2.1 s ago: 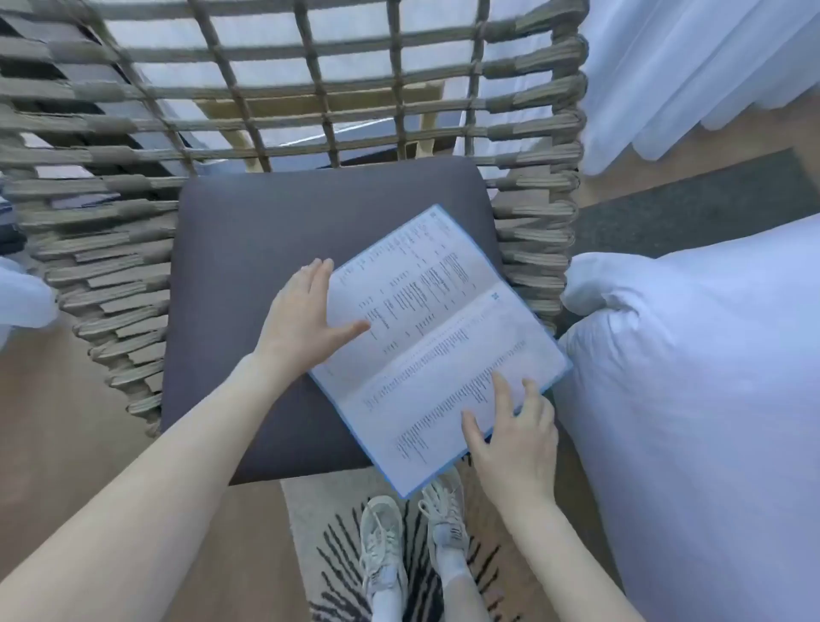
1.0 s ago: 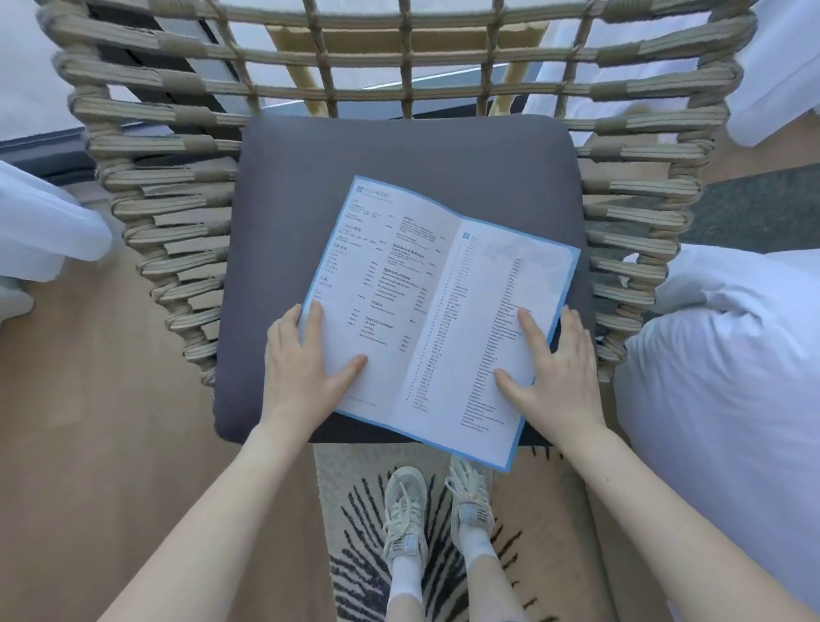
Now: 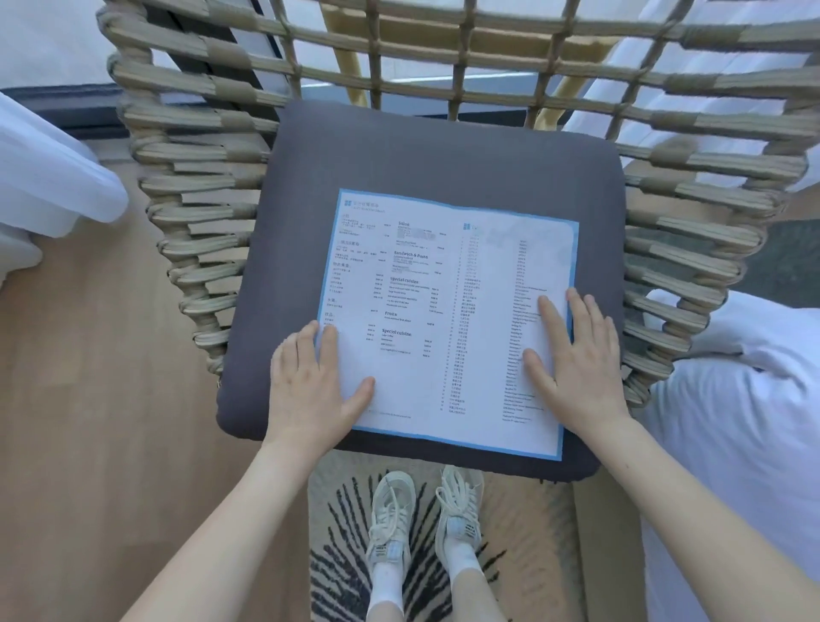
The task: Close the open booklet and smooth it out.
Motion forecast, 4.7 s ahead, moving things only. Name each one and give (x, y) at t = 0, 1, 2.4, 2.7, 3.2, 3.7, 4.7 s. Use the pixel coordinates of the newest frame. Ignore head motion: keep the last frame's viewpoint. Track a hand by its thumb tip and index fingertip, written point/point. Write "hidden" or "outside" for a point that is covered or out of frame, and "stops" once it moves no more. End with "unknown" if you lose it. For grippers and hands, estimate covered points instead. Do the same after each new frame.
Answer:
white booklet with blue border: (448, 323) (444, 325) (441, 331) (441, 329) (514, 337) stops
left hand: (363, 378)/(324, 341) (413, 301)/(404, 259) (343, 346)/(334, 296) (352, 340)/(344, 288) (498, 357)/(525, 300) (555, 373)/(550, 329) (556, 366)/(535, 303)
right hand: (532, 348)/(549, 302) (484, 304)/(496, 263) (537, 384)/(574, 326) (534, 382)/(570, 327) (554, 390)/(583, 342) (575, 422)/(610, 384) (591, 409)/(619, 367)

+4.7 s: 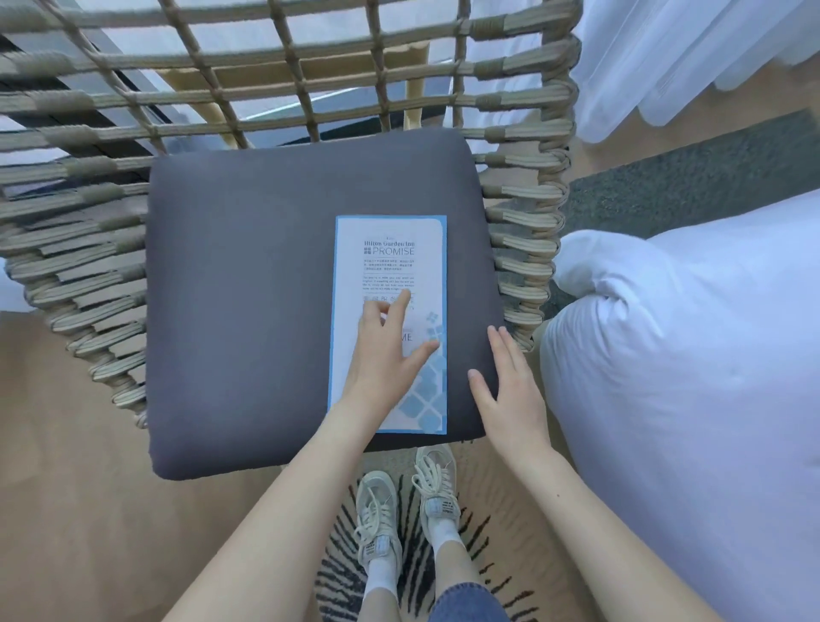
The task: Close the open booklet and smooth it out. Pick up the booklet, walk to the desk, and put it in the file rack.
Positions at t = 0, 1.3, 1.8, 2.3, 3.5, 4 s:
white booklet with blue border: (388, 323) (388, 326) (391, 324) (394, 322) (397, 337) (296, 400)
left hand: (434, 339)/(405, 289) (351, 269)/(346, 236) (363, 368)/(360, 323) (368, 382)/(360, 340) (357, 350)/(353, 304) (102, 431)/(103, 242)
right hand: (475, 368)/(493, 326) (417, 262)/(426, 229) (396, 353)/(407, 311) (405, 373)/(417, 332) (422, 347)/(439, 302) (448, 408)/(491, 219)

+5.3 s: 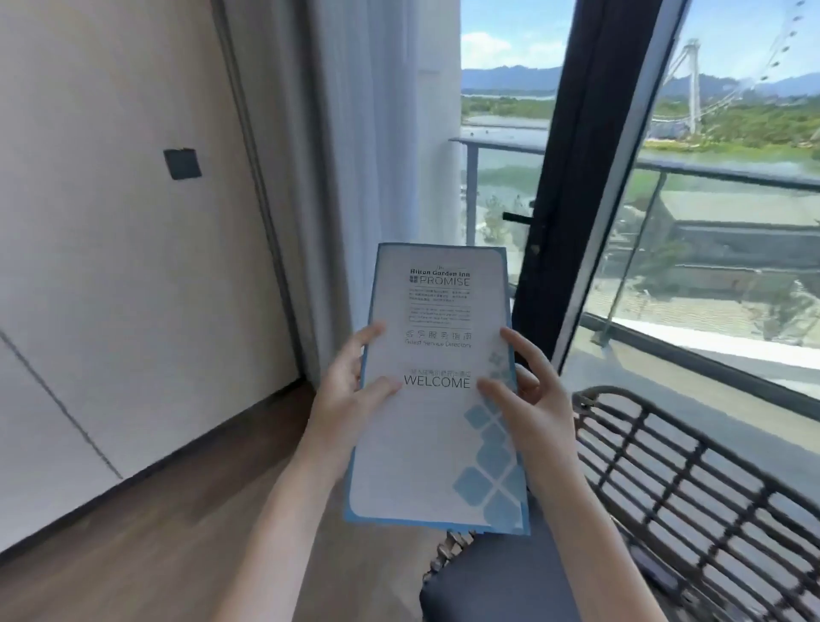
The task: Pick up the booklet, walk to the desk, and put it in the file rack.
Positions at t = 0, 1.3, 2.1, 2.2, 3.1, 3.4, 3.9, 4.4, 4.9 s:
white booklet with blue border: (438, 378) outside hidden hidden hidden hidden hidden hidden hidden
left hand: (400, 386)/(393, 332) outside unknown
right hand: (482, 388)/(499, 333) outside unknown

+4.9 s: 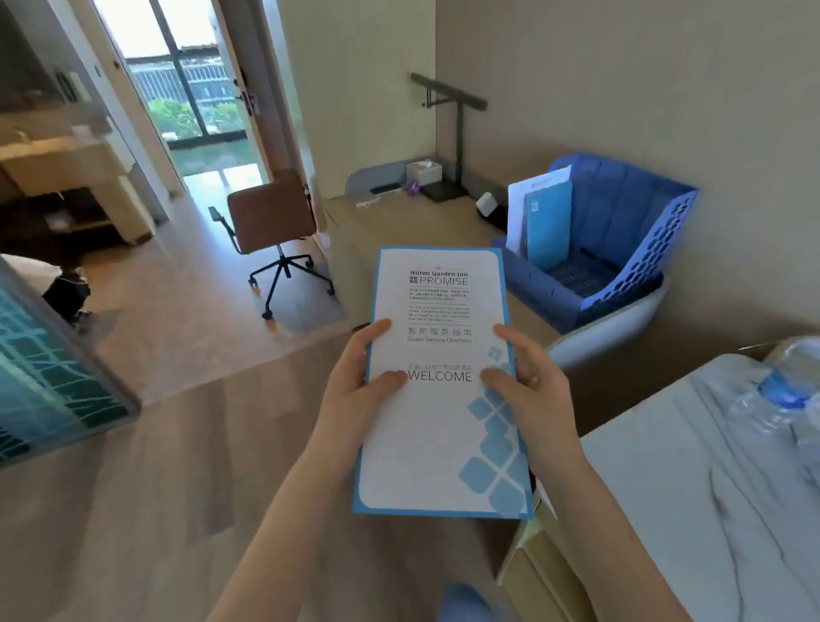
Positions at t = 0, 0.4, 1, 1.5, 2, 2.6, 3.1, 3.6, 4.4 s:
white booklet with blue border: (441, 376) (452, 272) (510, 229) (521, 217) (568, 184) (553, 205) (543, 216) stops
left hand: (402, 376)/(392, 327) (427, 271)/(427, 239) (492, 224)/(504, 201) (507, 209)/(523, 189) (539, 188)/(556, 160) (531, 221)/(542, 198) (527, 239)/(535, 217) stops
right hand: (486, 378)/(492, 337) (482, 277)/(490, 250) (530, 239)/(546, 220) (531, 228)/(556, 216) (577, 203)/(602, 177) (562, 225)/(574, 197) (549, 236)/(561, 208) stops

